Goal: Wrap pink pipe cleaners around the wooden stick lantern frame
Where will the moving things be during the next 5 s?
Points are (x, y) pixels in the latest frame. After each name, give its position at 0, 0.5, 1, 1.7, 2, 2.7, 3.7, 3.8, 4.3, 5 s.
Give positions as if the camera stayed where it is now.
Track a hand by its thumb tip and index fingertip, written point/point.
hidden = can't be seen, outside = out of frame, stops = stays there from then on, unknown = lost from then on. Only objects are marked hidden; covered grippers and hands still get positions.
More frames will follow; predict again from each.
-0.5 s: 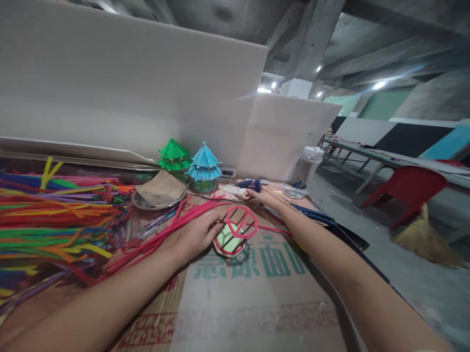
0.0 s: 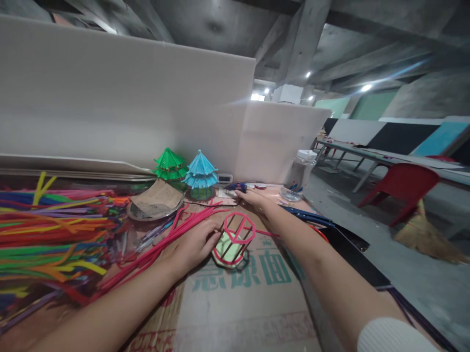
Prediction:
blue hot glue gun: (237, 187) (244, 199) (234, 185) (240, 191) (239, 191) (240, 192) (240, 192) (240, 192) (234, 189) (273, 194)
left hand: (219, 233)/(222, 238) (221, 235)/(224, 238) (222, 236)/(230, 234) (220, 237)/(225, 240) (220, 237)/(225, 240) (221, 237)/(226, 240) (221, 237)/(225, 235) (220, 236)/(226, 234) (219, 236)/(225, 237) (215, 225)/(219, 226)
right hand: (234, 191)/(235, 194) (241, 202)/(242, 206) (230, 190)/(232, 191) (240, 191)/(241, 191) (236, 190)/(236, 191) (256, 186)/(258, 186) (288, 207)/(281, 201) (266, 204)/(262, 194) (229, 193)/(232, 192) (260, 205)/(260, 206)

